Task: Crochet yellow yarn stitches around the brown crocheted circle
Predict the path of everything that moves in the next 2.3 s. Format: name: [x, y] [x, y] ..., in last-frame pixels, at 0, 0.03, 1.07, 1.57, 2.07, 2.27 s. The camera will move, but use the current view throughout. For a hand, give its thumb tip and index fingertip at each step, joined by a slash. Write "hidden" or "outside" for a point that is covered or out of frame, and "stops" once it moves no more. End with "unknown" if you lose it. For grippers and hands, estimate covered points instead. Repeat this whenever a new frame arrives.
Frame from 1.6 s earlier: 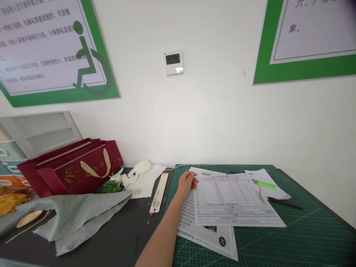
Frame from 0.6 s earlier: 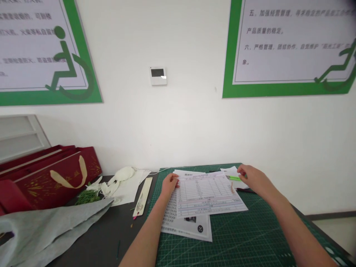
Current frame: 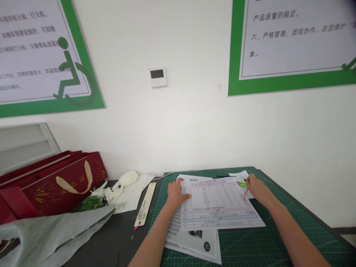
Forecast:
printed form sheet with table: [217, 202] [217, 203] [187, 203] [191, 211] [197, 213] [199, 213]
dark-handled crochet hook: hidden hidden [245, 180] [277, 183] [233, 184] [246, 191]
thin red stick: hidden hidden [228, 188] [228, 188] [226, 184] [239, 197]
left hand: [186, 187]/[183, 182] [187, 187]/[183, 182] [166, 186]/[163, 182] [170, 190]/[168, 187] unknown
right hand: [242, 189]/[243, 184] [241, 188]/[242, 184] [239, 184]/[240, 181] [269, 187]/[271, 185] [229, 189]/[231, 184] [241, 196]/[241, 191]

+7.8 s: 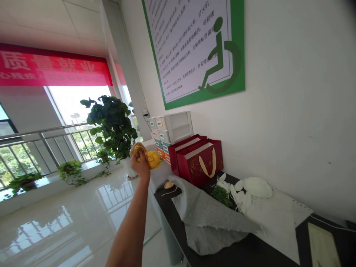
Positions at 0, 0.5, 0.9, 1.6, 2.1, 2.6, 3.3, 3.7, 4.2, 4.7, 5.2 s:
brown yarn ball: [139, 150] outside hidden hidden hidden hidden hidden hidden hidden hidden hidden
brown crocheted circle: [136, 152] [334, 207] outside hidden hidden hidden hidden hidden hidden hidden hidden
left hand: [146, 149]/[141, 147] [348, 217]/[326, 200] outside unknown

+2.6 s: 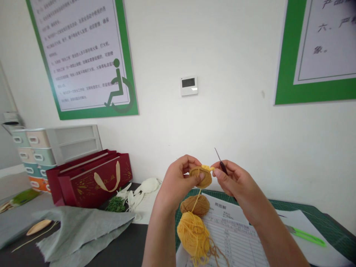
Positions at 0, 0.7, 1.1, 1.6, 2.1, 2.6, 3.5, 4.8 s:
dark-handled crochet hook: [224, 168] [216, 177] [220, 178] [225, 174] [217, 176] [231, 169] [230, 170] [227, 170]
brown crocheted circle: [201, 177] [196, 181] [189, 175] [192, 174] [193, 165] [220, 161] [208, 182] [208, 188]
left hand: [208, 175]/[201, 168] [203, 178]/[202, 166] [197, 174]/[196, 164] [198, 177]/[197, 170] [199, 168]/[191, 162] [216, 169]/[226, 168] [218, 184]/[207, 175] [213, 191]/[207, 183]
right hand: [212, 169]/[212, 171] [205, 179]/[209, 184] [207, 179]/[214, 187] [212, 174]/[213, 177] [204, 176]/[209, 180] [219, 162]/[216, 166] [213, 168]/[214, 176] [213, 170]/[210, 176]

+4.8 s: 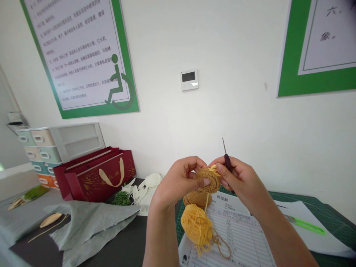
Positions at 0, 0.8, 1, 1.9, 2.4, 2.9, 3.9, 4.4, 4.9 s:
dark-handled crochet hook: [228, 162] [230, 160] [237, 158] [233, 167] [228, 168] [231, 164] [232, 163] [237, 161] [241, 163]
brown crocheted circle: [209, 180] [210, 180] [208, 178] [213, 178] [212, 182] [215, 176] [209, 172] [212, 175] [210, 176]
left hand: [214, 183]/[208, 175] [213, 183]/[206, 174] [213, 180]/[205, 171] [197, 163]/[186, 155] [186, 151]/[178, 140] [203, 166]/[210, 159] [220, 168]/[212, 163] [221, 172]/[206, 168] [220, 166]/[204, 165]
right hand: [214, 163]/[211, 169] [218, 160]/[212, 164] [221, 159]/[215, 159] [214, 176]/[214, 167] [211, 171]/[212, 170] [214, 165]/[215, 165] [217, 161]/[219, 163] [220, 158]/[216, 164] [220, 162]/[217, 159]

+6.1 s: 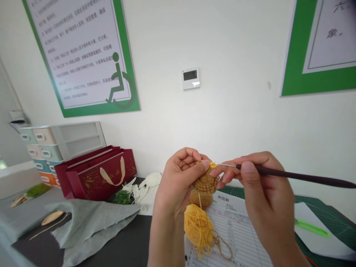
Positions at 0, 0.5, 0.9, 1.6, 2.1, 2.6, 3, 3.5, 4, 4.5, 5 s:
dark-handled crochet hook: [284, 174] [273, 169] [270, 166] [251, 158] [269, 167] [279, 183] [278, 175] [271, 186] [250, 161] [253, 165] [250, 168]
brown crocheted circle: [206, 179] [204, 179] [204, 179] [204, 182] [204, 180] [203, 178] [203, 179] [200, 178] [208, 181] [214, 181] [214, 181]
left hand: [214, 163]/[200, 162] [211, 161]/[198, 161] [212, 161]/[198, 161] [214, 163]/[199, 161] [212, 163]/[197, 157] [211, 166]/[196, 157] [214, 171]/[196, 156] [209, 168]/[193, 154] [216, 169]/[200, 155] [225, 169]/[209, 157] [227, 169]/[210, 156]
right hand: [247, 165]/[239, 168] [239, 160]/[230, 167] [238, 161]/[229, 168] [235, 154]/[229, 167] [243, 160]/[234, 169] [230, 174]/[221, 175] [236, 171]/[226, 173] [230, 178]/[223, 184] [229, 161]/[227, 162] [229, 162]/[232, 160] [223, 163]/[225, 162]

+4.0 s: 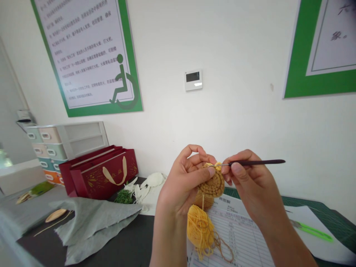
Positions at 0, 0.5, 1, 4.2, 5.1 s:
dark-handled crochet hook: [253, 162] [256, 166] [253, 170] [295, 156] [228, 169]
yellow yarn ball: [200, 228] [200, 228] [200, 228] [152, 191] [192, 191]
brown crocheted circle: [211, 182] [217, 182] [217, 181] [271, 168] [213, 189]
left hand: [219, 170]/[203, 156] [228, 170]/[212, 158] [230, 170]/[213, 157] [147, 200]/[149, 183] [196, 212]/[181, 184]
right hand: [231, 163]/[230, 163] [232, 163]/[235, 162] [226, 164]/[228, 163] [275, 147]/[275, 153] [212, 167]/[213, 170]

